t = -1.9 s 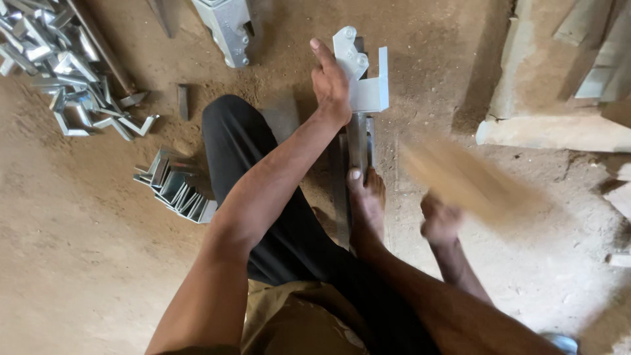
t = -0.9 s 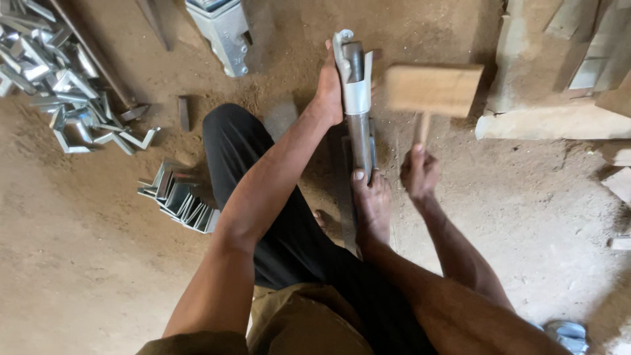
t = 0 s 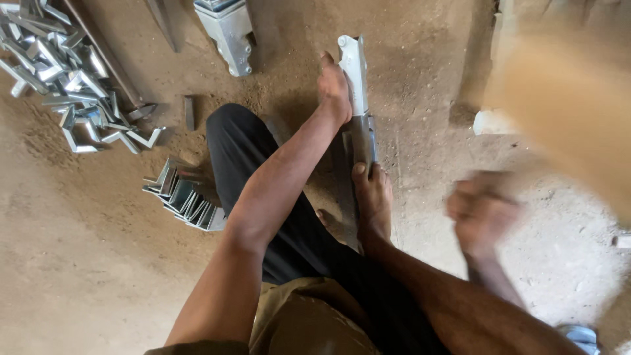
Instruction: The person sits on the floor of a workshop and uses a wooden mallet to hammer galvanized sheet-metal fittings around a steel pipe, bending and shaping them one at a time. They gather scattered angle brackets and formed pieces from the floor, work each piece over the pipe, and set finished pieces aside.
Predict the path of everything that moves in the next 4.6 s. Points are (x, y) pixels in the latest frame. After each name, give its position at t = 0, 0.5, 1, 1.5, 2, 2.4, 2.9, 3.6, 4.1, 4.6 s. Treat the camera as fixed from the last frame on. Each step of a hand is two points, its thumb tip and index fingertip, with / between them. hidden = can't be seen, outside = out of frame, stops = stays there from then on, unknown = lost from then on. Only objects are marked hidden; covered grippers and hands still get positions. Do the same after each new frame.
wooden mallet: (567, 113) (439, 126) (599, 248) (546, 156) (434, 137) (428, 128) (476, 96) (407, 63) (548, 114) (418, 46)
galvanized sheet-metal fitting: (354, 76) (353, 76) (355, 81) (357, 79) (370, 86) (381, 91) stops
galvanized sheet-metal fitting: hidden hidden hidden hidden hidden (227, 35) (362, 102) (348, 99) (350, 94) (352, 85)
left hand: (320, 48)/(354, 62) (324, 49)/(350, 64) (330, 45)/(372, 69) (330, 47)/(368, 68) outside (242, 51)/(171, 14) (343, 46)/(353, 66) (310, 20)/(347, 48) (316, 18)/(368, 47) (336, 2)/(393, 40)
right hand: (480, 200)/(470, 203) (420, 185)/(415, 195) (500, 214)/(473, 214) (443, 176)/(430, 181) (415, 192)/(423, 203) (417, 189)/(422, 196) (471, 170)/(469, 169) (432, 139)/(419, 149) (469, 154)/(436, 149) (427, 128)/(418, 147)

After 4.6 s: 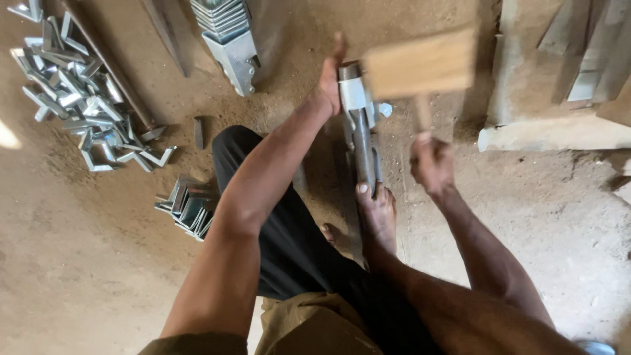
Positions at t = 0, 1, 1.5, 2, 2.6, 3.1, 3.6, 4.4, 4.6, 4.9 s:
wooden mallet: (419, 65) (474, 142) (567, 313) (487, 112) (444, 99) (538, 180) (589, 296) (600, 283) (499, 156) (492, 147)
left hand: (337, 27)/(394, 60) (352, 94)/(331, 66) (315, 68)/(331, 81) (320, 68)/(357, 77) (326, 62)/(376, 74) (322, 71)/(375, 87) (331, 76)/(364, 90) (332, 64)/(373, 85) (334, 67)/(372, 86) (330, 70)/(372, 88)
right hand: (429, 145)/(422, 163) (443, 194)/(431, 208) (442, 201)/(432, 211) (444, 183)/(431, 199) (433, 166)/(427, 188) (456, 221)/(442, 215) (366, 195)/(379, 188) (542, 235)/(513, 242) (430, 190)/(424, 203) (442, 197)/(427, 198)

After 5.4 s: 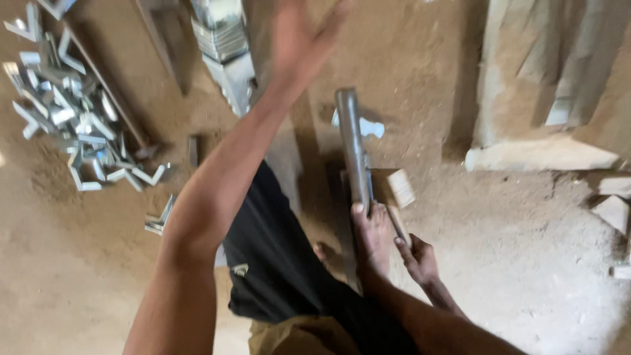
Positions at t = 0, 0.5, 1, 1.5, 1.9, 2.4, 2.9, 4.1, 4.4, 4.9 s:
wooden mallet: (394, 189) (465, 84) (422, 143) (414, 131) (522, 176) (516, 238) (440, 101) (449, 159) (441, 152) (410, 157)
galvanized sheet-metal fitting: (389, 71) outside hidden hidden hidden hidden hidden hidden hidden hidden
galvanized sheet-metal fitting: hidden (233, 77) (236, 85) (310, 139) (356, 146) (349, 143) (344, 137) (344, 108) (359, 116) (356, 113)
left hand: (343, 11)/outside (239, 79)/(182, 52) (249, 78)/(187, 58) (310, 133)/(294, 105) (313, 83)/(333, 103) (306, 74)/(340, 98) (316, 62)/(369, 89) (364, 187)/(375, 146) (320, 96)/(319, 96) (312, 93)/(338, 108)
right hand: (399, 237)/(400, 238) (444, 166)/(449, 172) (413, 200)/(413, 202) (410, 193)/(417, 195) (474, 227)/(458, 221) (429, 186)/(421, 198) (425, 191)/(416, 196) (443, 205)/(432, 229) (435, 204)/(427, 224) (425, 202)/(423, 220)

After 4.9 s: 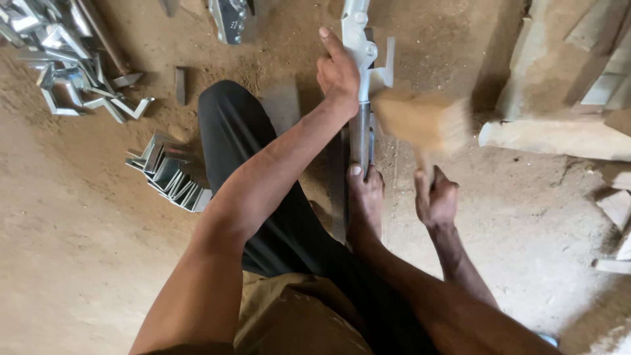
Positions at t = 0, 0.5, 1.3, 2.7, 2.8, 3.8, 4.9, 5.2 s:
wooden mallet: (421, 120) (563, 169) (448, 110) (476, 125) (538, 165) (589, 287) (412, 133) (429, 131)
galvanized sheet-metal fitting: (369, 61) (362, 74) (361, 68) (361, 68) (362, 68) (362, 72) hidden hidden
galvanized sheet-metal fitting: hidden hidden hidden hidden hidden hidden outside (311, 79)
left hand: (322, 29)/(349, 53) (332, 31)/(368, 53) (331, 36)/(373, 47) (324, 33)/(347, 55) (326, 33)/(354, 55) (339, 35)/(370, 70) outside (315, 66)/(294, 22)
right hand: (428, 171)/(422, 190) (466, 182)/(444, 185) (432, 161)/(424, 181) (426, 188)/(415, 197) (441, 205)/(427, 207) (509, 221)/(530, 231) (405, 187)/(407, 197) (414, 174)/(414, 180)

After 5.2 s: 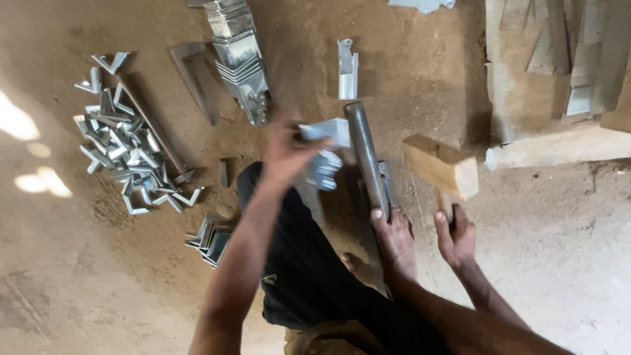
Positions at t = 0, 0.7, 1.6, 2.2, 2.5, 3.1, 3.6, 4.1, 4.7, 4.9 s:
wooden mallet: (441, 168) (481, 105) (402, 114) (444, 148) (471, 158) (624, 291) (439, 148) (497, 163) (516, 155) (473, 139)
galvanized sheet-metal fitting: (324, 148) (369, 147) (359, 141) (349, 114) (357, 127) (372, 127) (364, 133) stops
left hand: (326, 137)/(303, 110) (321, 100)/(349, 117) (335, 83)/(384, 98) (368, 118)/(357, 108) (378, 172)/(377, 122) (328, 112)/(340, 121) (332, 109)/(365, 116) (338, 102)/(380, 115) (338, 111)/(374, 118) (323, 115)/(364, 121)
right hand: (438, 209)/(441, 214) (460, 183)/(452, 194) (435, 166)/(430, 180) (448, 195)/(445, 219) (466, 207)/(456, 230) (515, 261)/(493, 250) (453, 203)/(450, 220) (443, 197)/(436, 201) (463, 211)/(453, 219) (458, 206)/(447, 216)

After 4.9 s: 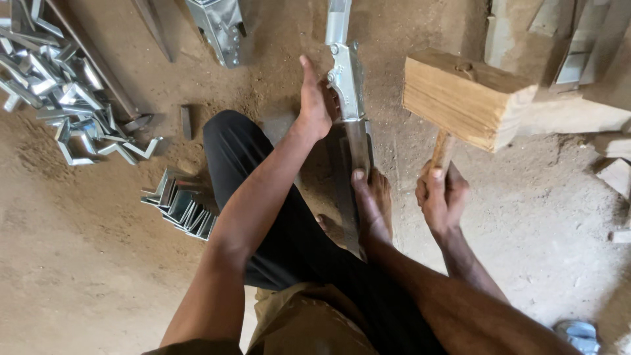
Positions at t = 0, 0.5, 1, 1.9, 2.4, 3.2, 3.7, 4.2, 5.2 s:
wooden mallet: (466, 101) (477, 110) (420, 124) (386, 96) (399, 99) (415, 103) (416, 95) (422, 100) (418, 56)
galvanized sheet-metal fitting: (346, 83) (348, 82) (350, 80) (340, 75) outside stops
galvanized sheet-metal fitting: hidden hidden hidden hidden hidden (226, 17) (223, 37) (229, 39) (352, 101)
left hand: (305, 60)/(349, 74) (321, 56)/(346, 66) (329, 53)/(358, 63) (325, 45)/(355, 69) outside (234, 2)/outside (233, 38)/(168, 4) (232, 51)/(212, 25) (305, 31)/(322, 59)
right hand: (441, 170)/(428, 180) (443, 187)/(433, 193) (411, 179)/(409, 191) (404, 162)/(405, 161) unknown

